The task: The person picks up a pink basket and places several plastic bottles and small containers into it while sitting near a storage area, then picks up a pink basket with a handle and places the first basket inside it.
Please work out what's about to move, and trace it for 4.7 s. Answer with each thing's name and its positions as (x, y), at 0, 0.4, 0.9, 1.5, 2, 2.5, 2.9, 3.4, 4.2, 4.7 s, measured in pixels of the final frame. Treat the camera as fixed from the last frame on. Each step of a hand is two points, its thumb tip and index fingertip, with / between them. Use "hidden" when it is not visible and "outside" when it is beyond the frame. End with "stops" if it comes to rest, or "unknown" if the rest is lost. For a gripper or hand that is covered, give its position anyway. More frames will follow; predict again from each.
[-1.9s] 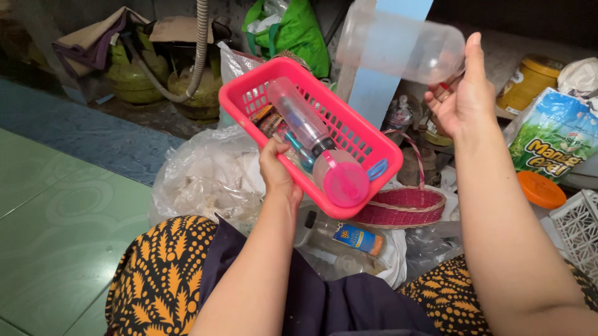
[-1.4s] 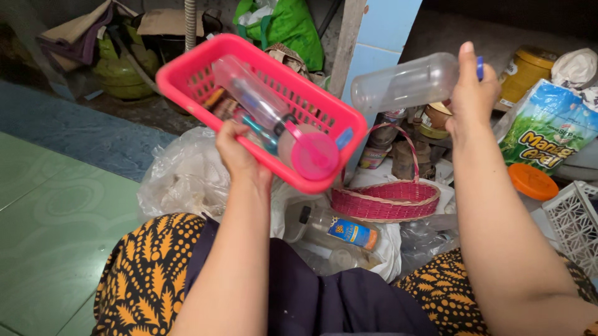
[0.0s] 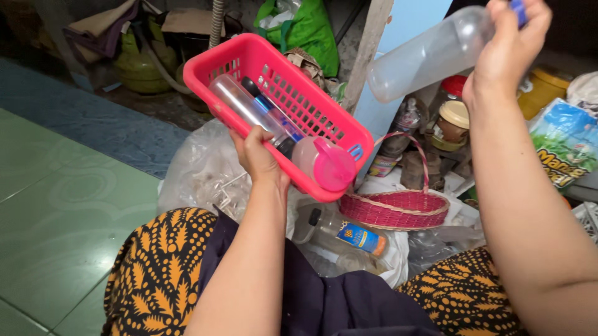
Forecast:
pink plastic basket: (278, 116) (245, 103) (263, 91) (312, 110) (314, 111) (329, 124) (311, 119) (294, 107) (300, 120) (329, 143)
clear bottle with blue cap: (437, 52) (391, 141) (410, 190) (385, 201) (396, 199) (396, 199) (396, 199) hidden hidden hidden
clear bottle with black cap: (250, 112) (222, 103) (239, 89) (287, 104) (293, 109) (310, 109) (421, 83) (385, 191) (383, 198) (383, 198)
translucent bottle with pink lid: (324, 163) (310, 138) (332, 129) (354, 160) (353, 168) (365, 192) (353, 174) (342, 161) (338, 176) (354, 197)
brown and yellow packet: hidden hidden hidden hidden hidden hidden (272, 101) (251, 91) (257, 99) (282, 87)
blue-handled scissors: (355, 152) (338, 124) (366, 111) (391, 149) (386, 161) (386, 164) (386, 167) (376, 147) (374, 169) (390, 201)
left hand: (265, 133)/(236, 111) (246, 124)/(204, 112) (258, 108)/(234, 91) (291, 124)/(281, 107) (298, 132)/(284, 107) (318, 141)/(295, 115) (298, 136)/(274, 112) (280, 128)/(265, 108) (281, 137)/(268, 120) (306, 145)/(291, 120)
right hand: (497, 12)/(514, 5) (427, 115)/(441, 110) (421, 175)/(441, 170) (397, 203)/(397, 200) (432, 116)/(437, 111) (324, 135)/(330, 124) (438, 67)/(436, 61) (400, 199)/(407, 184) (417, 126)/(417, 121) (286, 105)/(277, 97)

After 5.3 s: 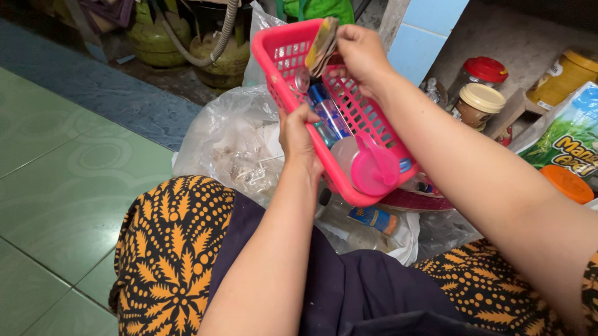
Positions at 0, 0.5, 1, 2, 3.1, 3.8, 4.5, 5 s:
pink plastic basket: (336, 112) (270, 50) (289, 50) (331, 50) (340, 74) (358, 112) (381, 135) (374, 143)
translucent bottle with pink lid: (366, 165) (310, 79) (321, 74) (345, 63) (373, 125) (382, 168) (376, 197) (385, 191)
brown and yellow packet: (321, 47) (383, 16) (275, 149) hidden hidden hidden hidden hidden
white wire rack: hidden hidden hidden hidden (344, 61) (370, 108) (385, 104) (379, 111)
packet of wooden sticks: hidden hidden hidden (264, 56) (306, 97) hidden hidden (347, 109)
blue-handled scissors: (405, 165) (358, 66) (373, 59) (408, 42) (428, 106) (421, 176) (414, 218) (421, 210)
left hand: (313, 116)/(297, 96) (220, 43)/(211, 44) unknown
right hand: (333, 37)/(326, 38) (387, 19)/(379, 23) (297, 120)/(293, 119) (263, 155)/(251, 158) (396, 136)/(395, 128) (385, 104)/(395, 94) (344, 128)/(352, 128) (357, 117)/(352, 119)

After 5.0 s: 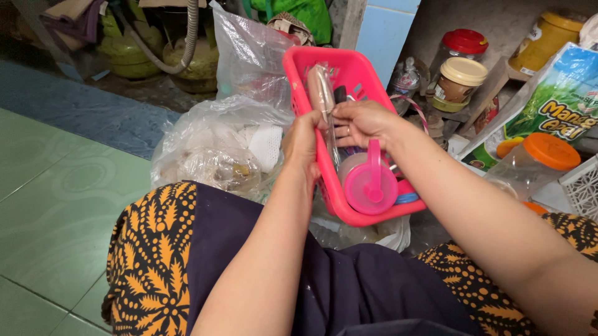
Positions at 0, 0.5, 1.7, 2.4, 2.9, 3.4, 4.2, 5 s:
pink plastic basket: (351, 135) (353, 139) (359, 146) (350, 143) (322, 118) (336, 125) (333, 123) (301, 107)
translucent bottle with pink lid: (368, 183) (368, 184) (372, 185) (368, 182) (341, 148) (369, 65) (307, 109) (284, 101)
white wire rack: (353, 103) (348, 110) (383, 155) (389, 158) (313, 97) (351, 123) (359, 129) (319, 97)
packet of wooden sticks: (322, 103) (324, 121) (352, 104) hidden hidden hidden hidden hidden
blue-handled scissors: (406, 198) (404, 202) (409, 202) (407, 195) (391, 155) (387, 175) (385, 173) (381, 162)
left hand: (321, 120)/(320, 120) (322, 124)/(322, 124) (324, 129)/(323, 129) (317, 129)/(320, 126) (286, 113)/(285, 112) (296, 117)/(293, 122) (295, 119)/(297, 116) (282, 114)/(263, 104)
right hand: (334, 110)/(329, 112) (325, 121)/(323, 123) (350, 86)/(348, 77) (330, 125)/(320, 126) (365, 164)/(323, 132) (379, 24)/(357, 44) (345, 104)/(334, 97) (348, 164)/(341, 149)

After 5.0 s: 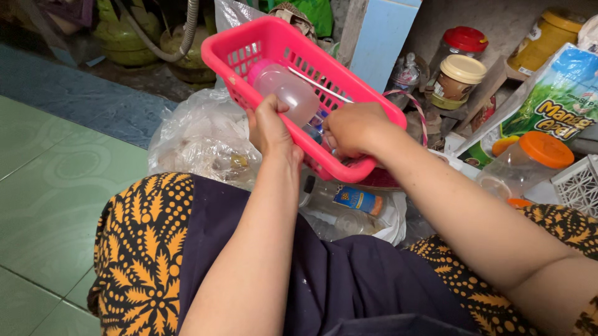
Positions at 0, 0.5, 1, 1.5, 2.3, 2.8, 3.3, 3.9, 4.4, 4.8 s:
pink plastic basket: (301, 98) (311, 99) (317, 102) (303, 96) (269, 91) (265, 88) (266, 87) (273, 76) (278, 83) (286, 87)
translucent bottle with pink lid: (284, 91) (291, 90) (289, 92) (278, 88) (242, 87) (238, 85) (241, 85) (243, 74) (253, 79) (268, 81)
white wire rack: (320, 89) (323, 101) (324, 91) (326, 89) (294, 87) (289, 84) (293, 82) (299, 65) (303, 75) (300, 74)
small vial with red cap: hidden hidden hidden hidden (340, 65) (336, 64) (359, 41) (346, 33) (311, 132) (313, 140)
blue-handled scissors: (380, 157) (377, 149) (386, 145) (388, 128) (351, 118) (348, 115) (350, 117) (359, 110) (359, 125) (358, 136)
left hand: (281, 105)/(262, 95) (288, 107)/(277, 90) (288, 106)/(290, 105) (282, 109)/(262, 91) (244, 100)/(242, 94) (239, 98)/(239, 92) (242, 100)/(240, 92) (243, 97)/(249, 83) (255, 102)/(253, 93) (265, 104)/(248, 81)
right hand: (346, 159)/(340, 143) (312, 94)/(323, 83) (328, 104)/(323, 96) (327, 154)/(327, 139) (349, 68)/(329, 48) (343, 71)/(341, 36) (352, 60)/(365, 20) (346, 55)/(345, 35) (334, 88)/(331, 87) (329, 141)/(322, 124)

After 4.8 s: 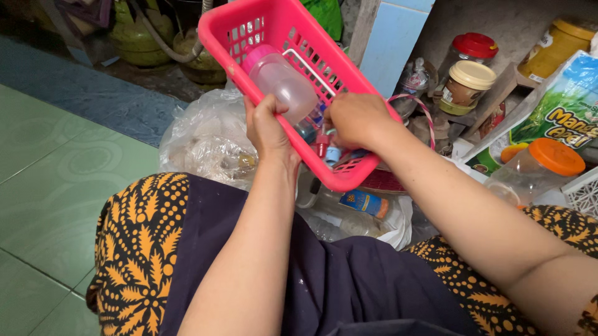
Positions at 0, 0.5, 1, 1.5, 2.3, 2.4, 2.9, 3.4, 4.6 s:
pink plastic basket: (297, 89) (292, 99) (301, 102) (300, 104) (292, 90) (292, 90) (294, 100) (289, 99) (296, 108)
translucent bottle with pink lid: (280, 83) (279, 94) (285, 100) (281, 101) (278, 88) (278, 87) (282, 99) (279, 98) (280, 94)
white wire rack: (312, 77) (309, 86) (310, 87) (325, 107) (316, 88) (311, 80) (306, 85) (309, 91) (320, 106)
small vial with red cap: (322, 142) (320, 146) (329, 155) (337, 163) (330, 157) (329, 156) (325, 152) hidden hidden
clear round lid: hidden hidden (340, 138) (337, 93) (331, 142) (327, 144) hidden hidden hidden
blue-handled scissors: (367, 139) (365, 152) (372, 147) (369, 143) (367, 140) (365, 143) (365, 147) hidden (367, 139)
left hand: (277, 105)/(261, 82) (275, 110)/(264, 92) (276, 110)/(270, 104) (272, 109)/(271, 103) (270, 105)/(261, 86) (269, 105)/(261, 91) (273, 108)/(272, 105) (269, 108)/(262, 105) (270, 110)/(273, 105)
right hand: (337, 143)/(331, 126) (337, 147)/(332, 129) (336, 123)/(334, 120) (351, 83)/(352, 83) (344, 113)/(333, 101) (346, 141)/(333, 126) (341, 143)/(323, 131) (335, 157)/(345, 147) (328, 126)/(335, 124)

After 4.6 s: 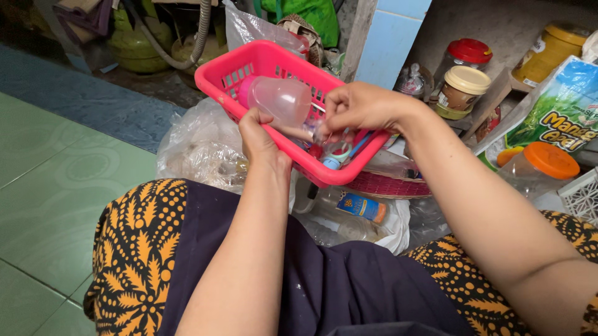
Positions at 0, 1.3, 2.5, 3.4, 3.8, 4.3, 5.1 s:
pink plastic basket: (292, 112) (284, 94) (269, 97) (320, 111) (301, 109) stops
translucent bottle with pink lid: (276, 98) (269, 93) (255, 89) (300, 89) (333, 43) (303, 67) (284, 102)
white wire rack: (316, 110) (312, 98) (314, 105) (320, 110) (323, 112) (346, 134) (326, 114)
blue-handled scissors: (362, 143) (364, 57) (307, 106) (322, 118) (328, 123) (335, 127) (334, 126)
left hand: (266, 114)/(268, 109) (258, 107)/(263, 98) (259, 102)/(235, 99) (297, 116)/(280, 94) (285, 117)/(266, 100) (289, 118)/(272, 100) (288, 113)/(281, 109)
right hand: (323, 129)/(331, 127) (366, 65)/(371, 61) (340, 92)/(336, 88) (308, 107)/(323, 82) (371, 39)/(319, 63) (321, 70)/(323, 70) (334, 105)/(335, 95)

